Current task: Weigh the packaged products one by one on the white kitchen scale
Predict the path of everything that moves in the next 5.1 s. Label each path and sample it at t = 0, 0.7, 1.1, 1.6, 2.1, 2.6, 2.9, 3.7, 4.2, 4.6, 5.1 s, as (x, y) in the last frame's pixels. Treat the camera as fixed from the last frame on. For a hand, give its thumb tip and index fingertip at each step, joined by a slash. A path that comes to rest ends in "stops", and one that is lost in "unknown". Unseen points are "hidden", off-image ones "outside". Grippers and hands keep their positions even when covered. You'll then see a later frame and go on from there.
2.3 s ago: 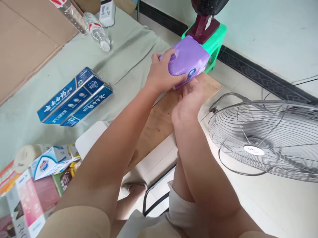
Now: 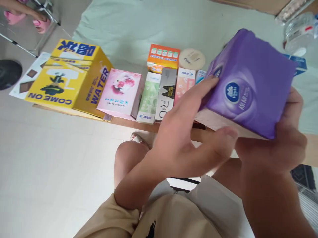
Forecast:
purple tissue pack: (248, 86) (192, 67) (171, 29) (165, 40) (163, 37) stops
blue toothpaste box: (297, 64) (297, 64) (297, 64) (297, 64) (297, 64) (297, 64) (279, 55) (261, 100) (259, 108) (258, 109) (245, 107)
left hand: (236, 123)/(231, 84) (151, 91)/(156, 83) (148, 82)/(160, 75) (140, 72)/(162, 61) (197, 82)/(192, 97) (308, 95)/(254, 116) (263, 70)/(276, 53) (277, 110)/(268, 97) (276, 116)/(257, 99) (258, 131)/(248, 107) (243, 134)/(236, 110)
right hand: (262, 118)/(269, 81) (202, 82)/(231, 51) (191, 24)/(186, 7) (181, 23)/(170, 27) outside (309, 93)/(299, 106) (296, 95)/(290, 99) (303, 107)/(279, 98) (298, 114)/(272, 111) (299, 112)/(279, 111) (272, 99)/(270, 100)

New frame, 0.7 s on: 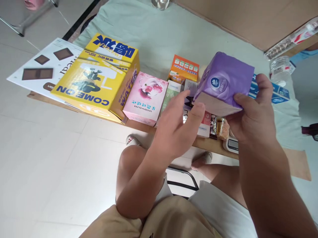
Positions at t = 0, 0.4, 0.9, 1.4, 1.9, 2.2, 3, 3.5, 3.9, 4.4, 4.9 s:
purple tissue pack: (225, 85) (205, 49) (191, 55) (190, 52) stops
blue toothpaste box: (273, 89) (273, 89) (273, 89) (273, 89) (273, 89) (275, 84) (263, 118) (260, 124) (259, 125) (247, 122) (237, 99)
left hand: (200, 102)/(194, 94) (196, 93)/(196, 87) (180, 82)/(197, 75) (237, 100)/(230, 111) (310, 121)/(271, 133) (262, 94)/(271, 83) (274, 127)/(267, 117) (276, 133)/(261, 117) (263, 144)/(255, 123) (247, 145)/(243, 124) (235, 140)/(246, 110)
right hand: (231, 99)/(259, 79) (220, 48)/(222, 35) (205, 44)/(198, 45) (312, 116)/(313, 136) (293, 117)/(287, 126) (284, 117)/(280, 119) (294, 127)/(275, 118) (288, 133)/(268, 128) (287, 131)/(273, 128) (267, 118)/(265, 118) (262, 114)/(262, 108)

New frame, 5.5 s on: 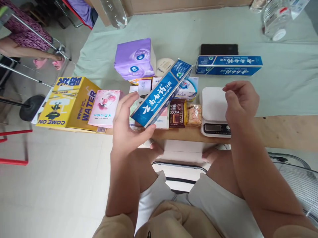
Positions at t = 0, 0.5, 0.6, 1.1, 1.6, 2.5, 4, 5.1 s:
blue toothpaste box: (229, 65) (229, 65) (229, 65) (227, 65) (244, 64) (236, 93) (310, 97) hidden
left hand: (155, 124)/(144, 97) (260, 90)/(273, 84) (238, 76)/(251, 65) (216, 79)/(224, 64) (226, 77)/(243, 62) (230, 108)/(216, 85) (286, 133)/(280, 110) unknown
right hand: (227, 93)/(224, 89) (261, 81)/(255, 84) (251, 86)/(251, 86) (251, 85)/(253, 82) (258, 81)/(269, 73) (247, 100)/(243, 90) (286, 106)/(314, 80) outside

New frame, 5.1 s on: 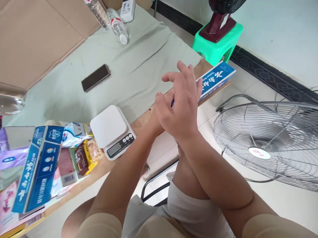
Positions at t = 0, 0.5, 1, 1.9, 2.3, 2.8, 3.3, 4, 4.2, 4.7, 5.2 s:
blue toothpaste box: (39, 169) (39, 169) (45, 167) (36, 155) (99, 132) (105, 126) (106, 126) (99, 102) (144, 77) (188, 73) (187, 77)
blue toothpaste box: hidden (210, 90) (210, 90) (210, 90) (210, 90) (210, 90) (210, 90) (210, 90) (210, 90) (199, 91) (200, 92)
right hand: (158, 95)/(157, 81) (132, 107)/(127, 92) (64, 182)/(45, 178) unknown

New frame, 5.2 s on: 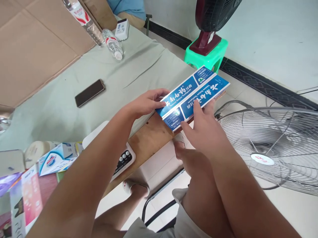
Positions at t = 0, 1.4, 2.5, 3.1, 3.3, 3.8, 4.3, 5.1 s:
blue toothpaste box: (184, 91) (191, 91) stops
blue toothpaste box: (197, 102) (206, 103) stops
white and blue soap box: (57, 159) (57, 159) (64, 180) (91, 155) (92, 158) (83, 165) (90, 156) (138, 143)
tall pink and white box: (38, 195) (38, 195) (34, 211) (47, 195) stops
left hand: (171, 109)/(175, 99) outside outside/(27, 192) (24, 219)/(52, 187) (47, 214)/(68, 176) (63, 195)/(80, 161) (68, 183)/(80, 156) (145, 177)/(142, 136)
right hand: (180, 121)/(192, 102) (65, 179)/(55, 169) (84, 181)/(73, 171) (103, 161)/(96, 149) (109, 159)/(98, 147) (117, 156)/(101, 140) (116, 152)/(101, 138) (153, 158)/(149, 142)

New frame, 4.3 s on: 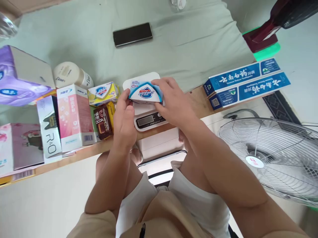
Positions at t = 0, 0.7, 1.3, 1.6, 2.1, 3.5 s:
blue toothpaste box: (250, 91) (250, 91) (252, 88) (253, 86) (253, 85) hidden
white and blue soap box: (146, 92) (201, 97) (204, 93) (207, 93) (211, 92) (124, 119)
left hand: (129, 105)/(131, 89) (209, 125)/(204, 93) (204, 115)/(200, 93) (209, 117)/(204, 93) (210, 117)/(205, 94) (84, 130)/(100, 109)
right hand: (160, 102)/(151, 82) (200, 118)/(200, 104) (226, 103)/(232, 86) (226, 103)/(230, 86) (228, 99)/(234, 80) (113, 101)/(104, 92)

